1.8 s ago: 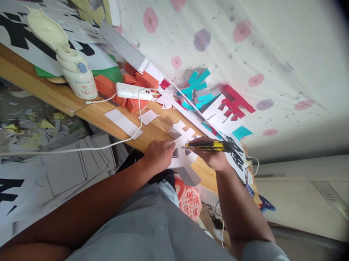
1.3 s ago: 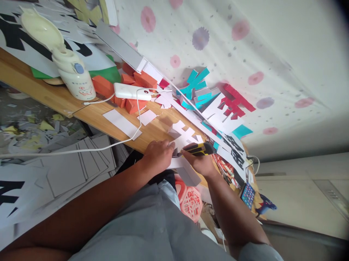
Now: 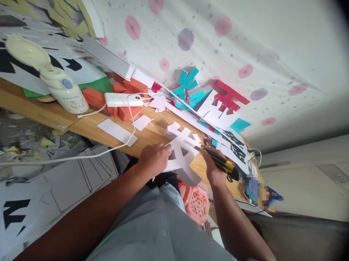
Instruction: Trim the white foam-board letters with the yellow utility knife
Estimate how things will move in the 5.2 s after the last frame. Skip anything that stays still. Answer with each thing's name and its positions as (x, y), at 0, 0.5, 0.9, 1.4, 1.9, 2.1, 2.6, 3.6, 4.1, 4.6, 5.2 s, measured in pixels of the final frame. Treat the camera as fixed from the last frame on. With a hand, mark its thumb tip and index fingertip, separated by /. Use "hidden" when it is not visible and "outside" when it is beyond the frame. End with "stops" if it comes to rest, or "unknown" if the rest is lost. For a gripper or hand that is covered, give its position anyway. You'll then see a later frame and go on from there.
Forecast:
white foam-board letter 发: (181, 152) (181, 150) (181, 149) (192, 139) (194, 138) (199, 139) (186, 119) (195, 115) (196, 119) (191, 113) (192, 122)
yellow and black utility knife: (220, 161) (210, 163) (214, 160) (225, 169) stops
left hand: (168, 152)/(169, 149) (168, 154)/(166, 149) (165, 150)/(166, 146) (171, 142)/(171, 137) (177, 143)/(177, 133) (181, 144)/(183, 128) (174, 130)/(172, 116) (185, 125)/(180, 110) (186, 129)/(181, 115) (182, 121)/(177, 112) (183, 130)/(177, 118)
right hand: (205, 151)/(205, 149) (215, 169)/(215, 167) (207, 161)/(206, 160) (203, 161)/(194, 156) unknown

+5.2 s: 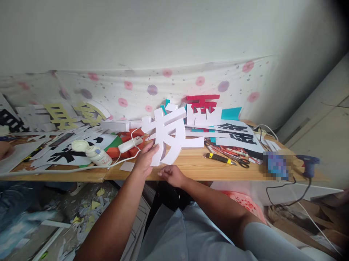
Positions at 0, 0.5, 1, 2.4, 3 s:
white foam-board letter 发: (168, 136) (168, 136) (181, 148) (178, 143) (178, 144)
left hand: (160, 144)/(160, 138) (160, 150)/(159, 140) (171, 158)/(171, 149) (167, 155)/(164, 149) (163, 154)/(164, 151)

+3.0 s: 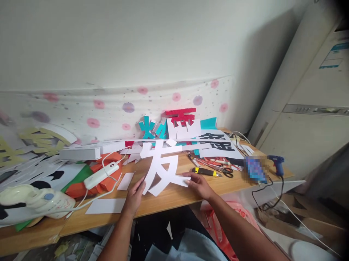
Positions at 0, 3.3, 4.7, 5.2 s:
white foam-board letter 发: (161, 166) (169, 170) (175, 185) (170, 187)
left hand: (145, 181)/(146, 176) (152, 193)/(150, 178) (162, 182)/(162, 180) (168, 167)/(153, 142)

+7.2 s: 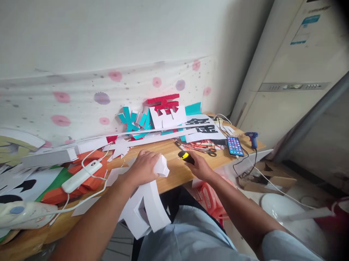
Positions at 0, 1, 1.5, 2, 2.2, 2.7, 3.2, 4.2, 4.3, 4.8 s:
white foam-board letter 发: (143, 196) (150, 195) stops
yellow and black utility knife: (185, 156) (178, 164) (176, 166) (174, 168) (175, 168) (180, 160) (176, 165) (175, 168) stops
left hand: (157, 172)/(163, 157) (166, 177)/(168, 161) stops
right hand: (186, 163)/(184, 154) (175, 167)/(174, 161) (175, 172)/(171, 164) (174, 174)/(169, 167) (173, 174)/(169, 167) (177, 166)/(175, 158) (173, 169)/(172, 161) (173, 172)/(170, 163) stops

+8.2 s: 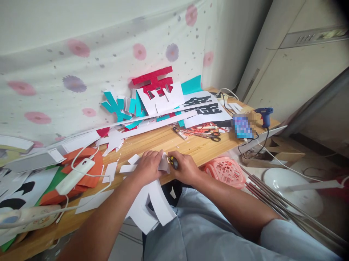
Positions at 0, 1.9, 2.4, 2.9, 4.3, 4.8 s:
white foam-board letter 发: (149, 191) hidden hidden (165, 196) (161, 218) (163, 213)
yellow and black utility knife: (173, 162) (195, 153) (192, 162) (202, 162) (209, 225) (213, 221)
right hand: (171, 166)/(168, 157) (192, 157)/(196, 147) (181, 163)/(187, 159) (190, 161)/(197, 161) (210, 233)/(210, 228) (213, 222)/(222, 227)

